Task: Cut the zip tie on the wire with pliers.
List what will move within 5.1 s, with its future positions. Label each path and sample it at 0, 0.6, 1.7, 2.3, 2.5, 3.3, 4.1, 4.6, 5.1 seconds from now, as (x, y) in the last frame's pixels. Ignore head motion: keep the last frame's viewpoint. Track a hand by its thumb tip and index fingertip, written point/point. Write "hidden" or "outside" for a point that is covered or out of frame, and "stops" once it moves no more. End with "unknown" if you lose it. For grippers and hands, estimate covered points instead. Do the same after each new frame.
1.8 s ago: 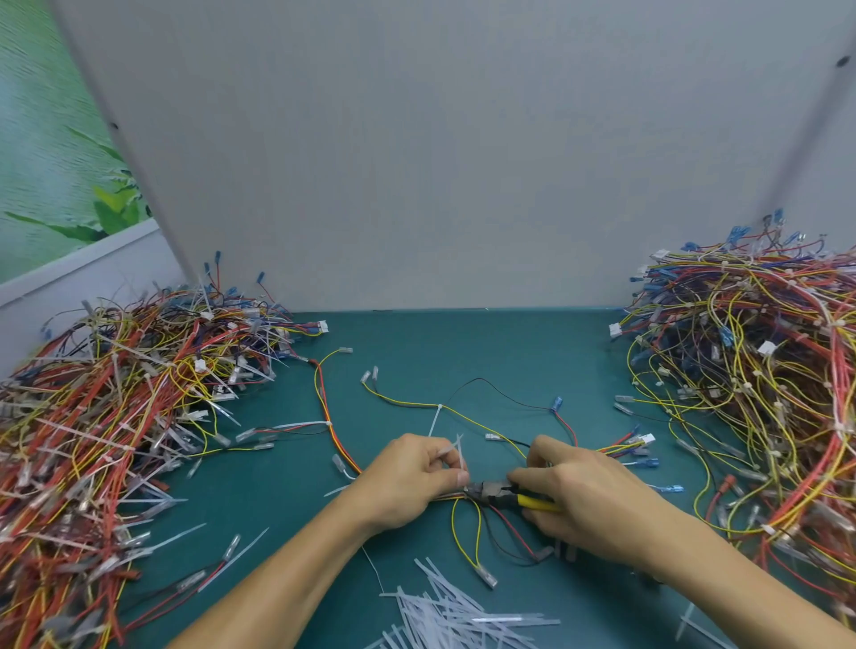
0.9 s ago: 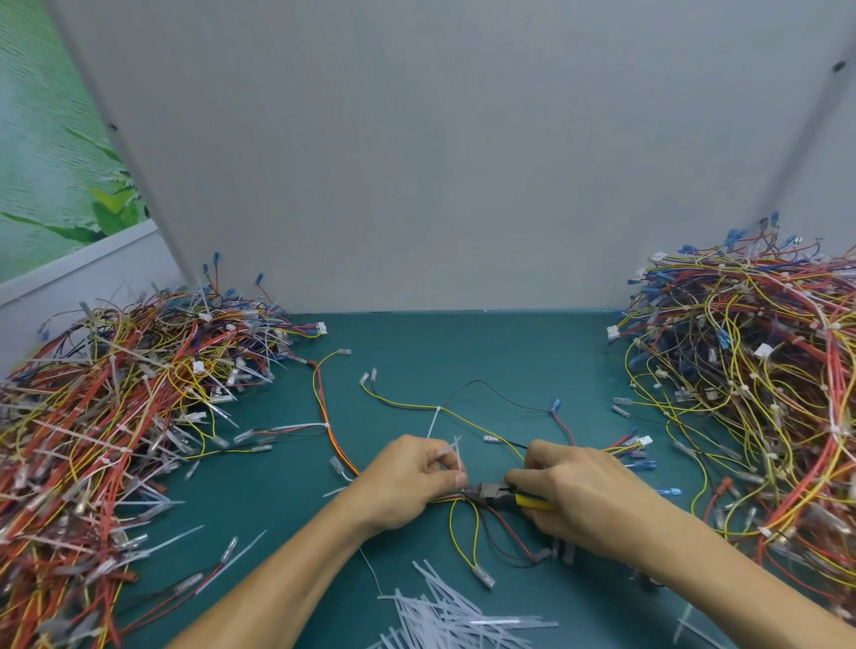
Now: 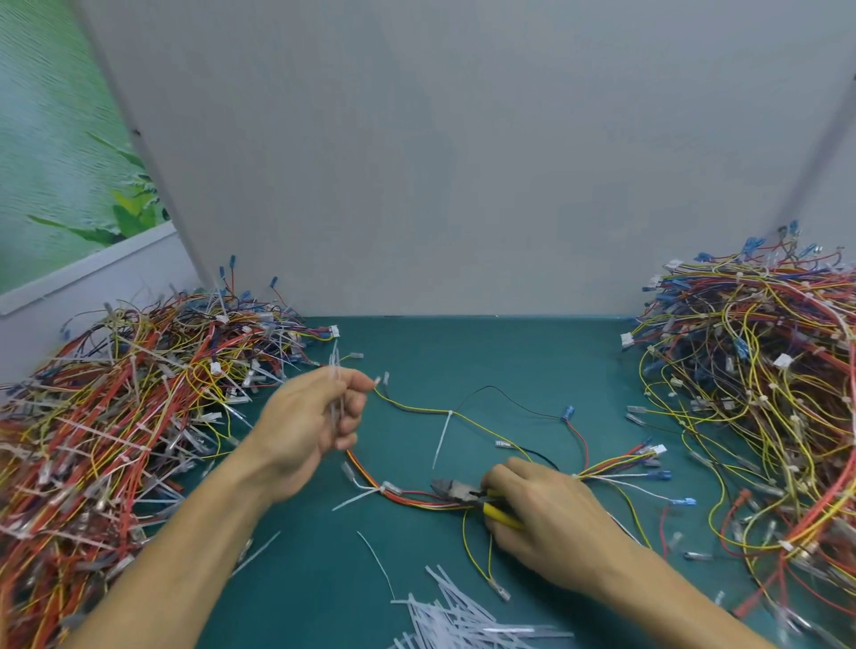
yellow-handled cutting pliers: (487, 506) (534, 508) (489, 524) (486, 525) (487, 527) (486, 529) (469, 513) (410, 516) (416, 463)
multicolored wire harness: (461, 506) (519, 520) (494, 520) (494, 522) (496, 522) (493, 527) (466, 525) (466, 525) (492, 530)
bunch of white zip tie offcuts: (334, 388) (423, 483) (427, 464) (432, 468) (432, 469) (431, 467) (298, 383) (337, 453) (345, 457)
single white zip tie tail: (353, 500) (421, 488) (424, 506) (435, 478) (437, 478) (437, 470) hidden hidden hidden
left hand: (343, 384)/(368, 393) (443, 507)/(446, 485) (441, 489)/(442, 494) (438, 487)/(439, 493) (440, 492)/(440, 495) (442, 464)/(428, 485) (313, 408)/(324, 395) (352, 471)/(340, 467) (358, 456)/(366, 458)
right hand: (485, 507)/(483, 485) (528, 510)/(522, 485) (484, 524)/(498, 513) (485, 521)/(495, 517) (486, 521)/(497, 514) (489, 517)/(498, 510) (492, 555)/(491, 533) (460, 576)/(433, 537) (400, 489)/(410, 467)

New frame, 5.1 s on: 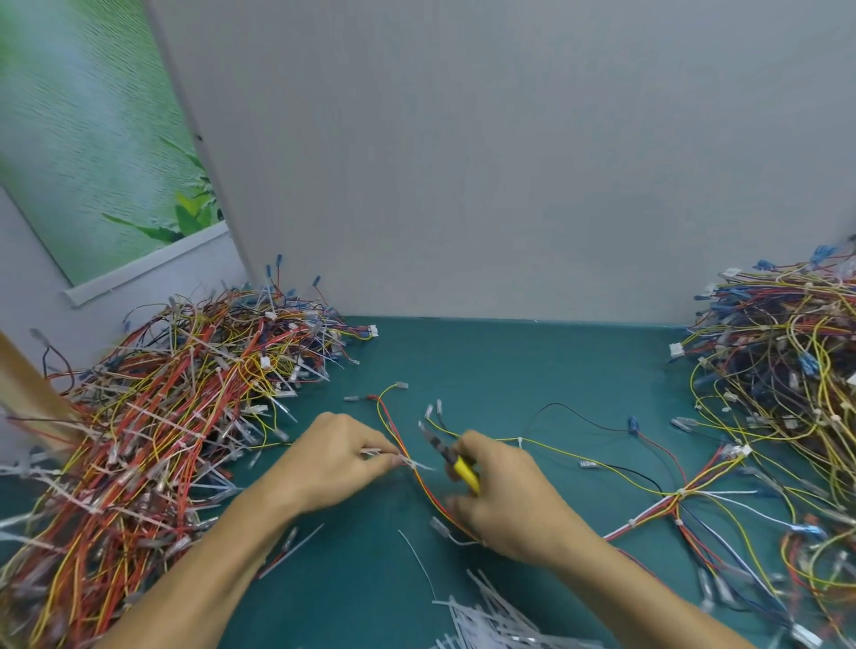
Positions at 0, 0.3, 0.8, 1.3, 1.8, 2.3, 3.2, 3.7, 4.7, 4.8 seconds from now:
yellow-handled cutting pliers: (459, 466) (422, 427) (449, 424) (485, 457) (461, 495) (455, 497) (449, 498) (441, 498) (585, 454) (589, 453)
multicolored wire harness: (535, 538) (536, 549) (549, 576) (554, 559) (564, 549) (565, 550) (576, 550) (569, 550) (565, 562) (566, 566)
bunch of white zip tie offcuts: (388, 455) (375, 444) (399, 451) (405, 450) (405, 438) (406, 439) (405, 438) (430, 427) (425, 398) (459, 415)
left hand: (400, 455)/(408, 458) (400, 449)/(396, 462) (424, 467)/(426, 459) (426, 462)/(424, 468) (432, 444)/(410, 464) (431, 445)/(402, 463) (431, 446)/(404, 467) (443, 428)/(432, 444) (438, 409)/(428, 420) (466, 438)/(465, 433)
right hand: (443, 490)/(453, 470) (400, 450)/(415, 438) (424, 445)/(432, 430) (495, 478)/(502, 478) (476, 498)/(477, 495) (457, 500)/(472, 495) (450, 500)/(461, 489) (452, 499)/(455, 483) (564, 461)/(595, 477) (580, 472)/(600, 475)

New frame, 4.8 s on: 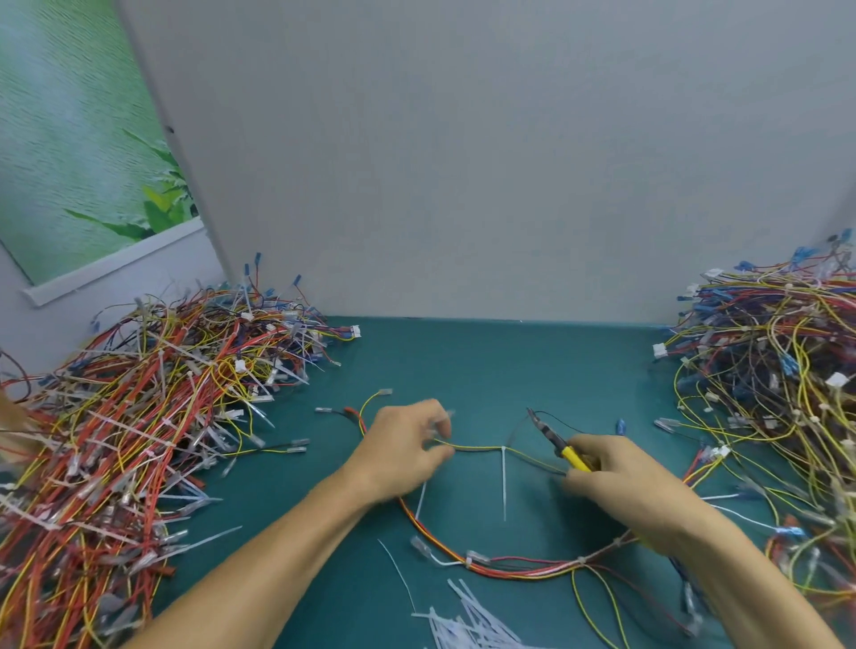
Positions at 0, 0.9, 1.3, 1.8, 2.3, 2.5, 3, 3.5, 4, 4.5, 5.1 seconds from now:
yellow-handled cutting pliers: (572, 456) (571, 455) (573, 454) (568, 457) (574, 443) (561, 448) (555, 453) (556, 453) (550, 457) (550, 458) (571, 463)
bunch of white zip tie offcuts: (441, 419) (497, 441) (501, 464) (493, 436) (491, 409) (494, 409) (496, 410) (495, 411) (496, 412) (498, 413) (481, 411)
left hand: (448, 443)/(447, 437) (500, 436)/(505, 434) (486, 453)/(520, 449) (503, 434)/(502, 435) (504, 428)/(496, 435) (504, 429)/(496, 436) (505, 431)/(496, 436) (503, 431)/(495, 435) (503, 434)/(494, 438) (504, 434)/(496, 438) (476, 408)/(483, 430)
right hand: (563, 476)/(583, 478) (572, 481)/(569, 474) (573, 481)/(580, 478) (569, 485)/(564, 477) (569, 438)/(564, 424) (550, 442)/(548, 425) (566, 455)/(541, 437) (567, 459)/(540, 440) (566, 457)/(534, 444) (569, 450)/(548, 442) (581, 469)/(568, 456)

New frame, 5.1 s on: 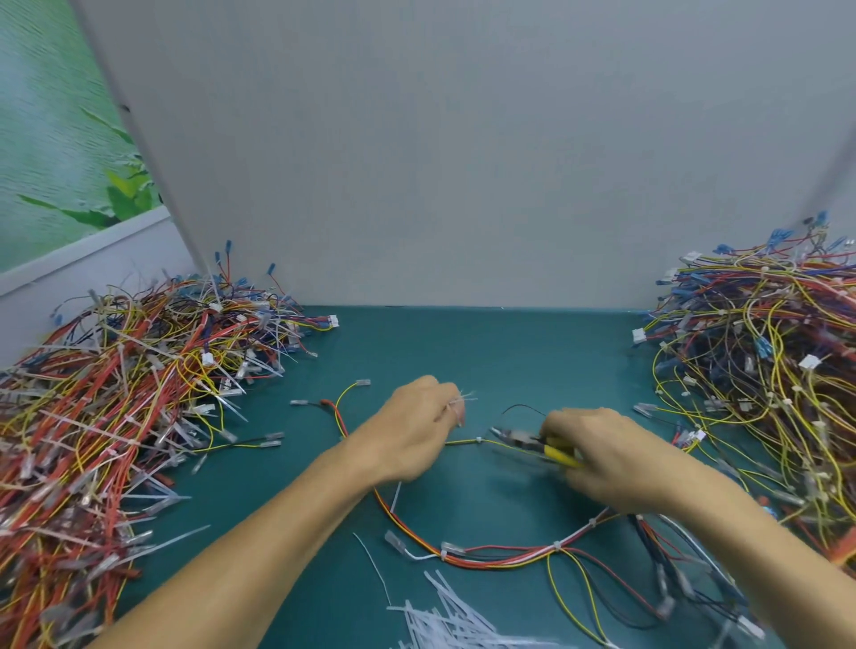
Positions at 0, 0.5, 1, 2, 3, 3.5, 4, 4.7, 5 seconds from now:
yellow-handled cutting pliers: (550, 451) (540, 481) (521, 420) (547, 430) (586, 423) (637, 369) (658, 382) (646, 393) (611, 399)
multicolored wire harness: (530, 555) (494, 507) (457, 433) (469, 468) (477, 491) (500, 434) (521, 437) (515, 396) (543, 403)
bunch of white zip tie offcuts: (459, 400) (505, 642) hidden hidden hidden hidden hidden hidden hidden
left hand: (453, 398)/(460, 420) (524, 630)/(512, 614) (454, 606)/(456, 558) (395, 543)/(390, 501) (350, 437)/(344, 409) (393, 337)/(398, 312) (411, 342)/(409, 312) (431, 364)/(420, 348) (567, 395)/(567, 365)
right hand: (559, 456)/(546, 444) (538, 482)/(534, 464) (501, 436)/(511, 424) (551, 438)/(544, 427) (587, 435)/(603, 416) (595, 334)/(607, 328) (619, 336)/(642, 331) (608, 341)/(631, 343) (561, 355)/(590, 353)

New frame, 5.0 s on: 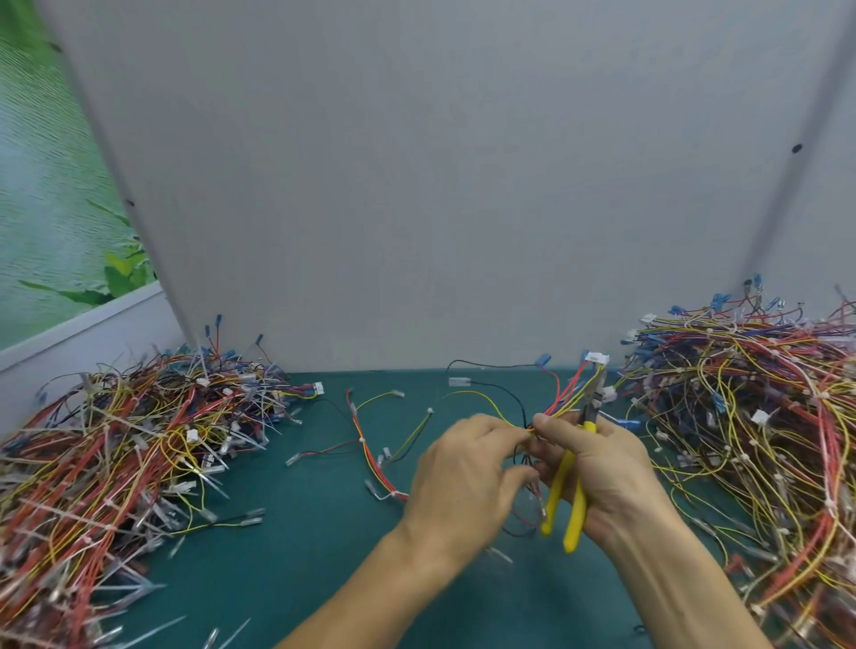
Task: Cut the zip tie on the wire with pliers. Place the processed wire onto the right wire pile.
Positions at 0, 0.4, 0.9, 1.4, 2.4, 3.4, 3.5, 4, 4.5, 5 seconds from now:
yellow-handled cutting pliers: (578, 462) (582, 432) (549, 454) (507, 421) (542, 313) hidden hidden hidden outside (855, 183)
multicolored wire harness: (515, 468) (453, 456) (441, 445) (461, 458) (496, 375) hidden hidden hidden outside (852, 375)
left hand: (535, 460)/(534, 430) (463, 417)/(464, 406) (447, 421)/(447, 402) (476, 434)/(487, 414) (487, 461)/(505, 454) unknown
right hand: (529, 420)/(555, 418) (536, 408)/(536, 411) (499, 437)/(505, 440) (462, 410)/(463, 415) (494, 287)/(504, 285) unknown

